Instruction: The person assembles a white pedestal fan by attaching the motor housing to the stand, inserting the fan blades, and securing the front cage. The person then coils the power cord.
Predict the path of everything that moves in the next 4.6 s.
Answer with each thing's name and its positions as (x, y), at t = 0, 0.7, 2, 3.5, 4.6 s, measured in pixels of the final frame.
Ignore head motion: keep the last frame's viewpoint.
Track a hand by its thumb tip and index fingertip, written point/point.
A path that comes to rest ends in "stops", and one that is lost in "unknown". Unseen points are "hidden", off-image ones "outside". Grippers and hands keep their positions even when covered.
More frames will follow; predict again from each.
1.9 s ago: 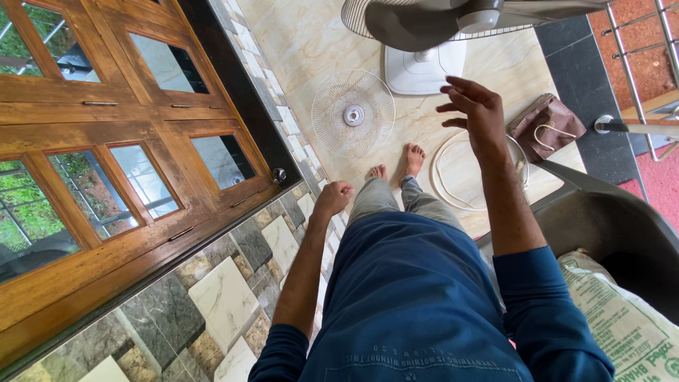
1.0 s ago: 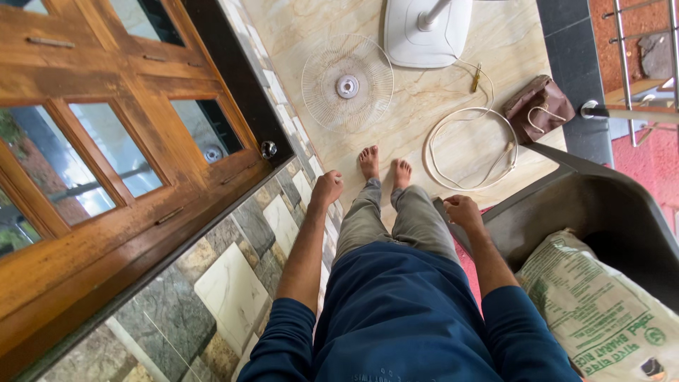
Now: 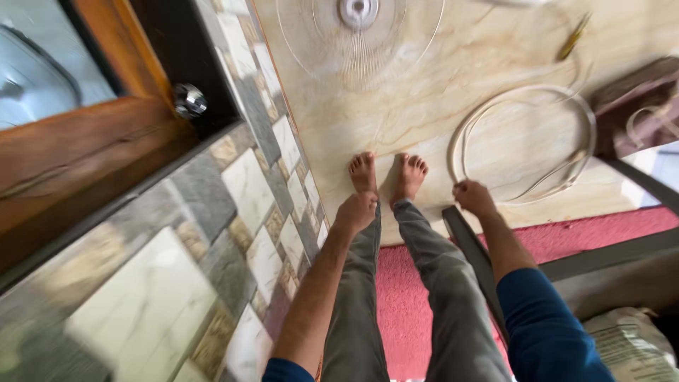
white plastic fan guard ring: (522, 145) (491, 154) outside outside (358, 357)
white power cord: (578, 76) (578, 76) (578, 76) (424, 176) outside
left hand: (376, 202)/(375, 200) (368, 197)/(370, 196) (434, 242)/(411, 191) outside/(376, 353) (308, 293)/(233, 255)
right hand: (453, 190)/(454, 188) (428, 158)/(438, 155) outside outside unknown

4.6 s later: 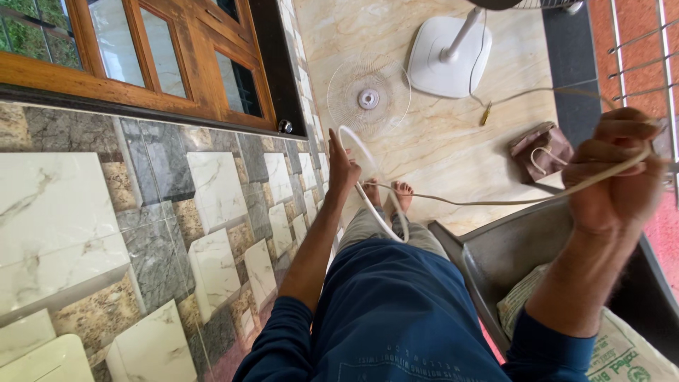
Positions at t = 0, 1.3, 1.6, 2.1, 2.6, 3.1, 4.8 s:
white plastic fan guard ring: (373, 184) (343, 166) (343, 151) (355, 141) (364, 171) (346, 103) (346, 103)
white power cord: (552, 197) (476, 177) (459, 176) (460, 186) (456, 190) (447, 180) (435, 179)
left hand: (350, 163)/(328, 128) (340, 179)/(337, 176) (344, 172)/(340, 167) (342, 156)/(341, 152) (346, 156)/(343, 151) (382, 179)/(384, 175) (390, 186)/(392, 196)
right hand: (638, 133)/(644, 137) (457, 213)/(444, 216) (433, 215)/(426, 218) (429, 225)/(423, 227) (427, 223)/(422, 225) (419, 217)/(408, 223) unknown

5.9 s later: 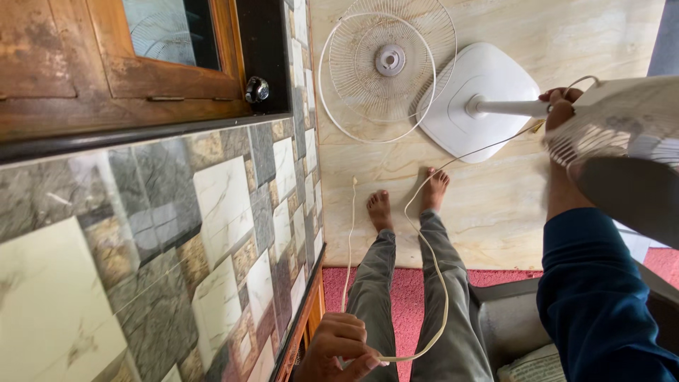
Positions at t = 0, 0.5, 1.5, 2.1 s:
white power cord: (430, 249) (410, 305) outside outside
white pedestal fan: (546, 110) (522, 155) (493, 170) (493, 170)
left hand: (377, 363)/(376, 362) outside outside outside
right hand: (559, 94)/(556, 98) (528, 139)/(521, 142) outside outside

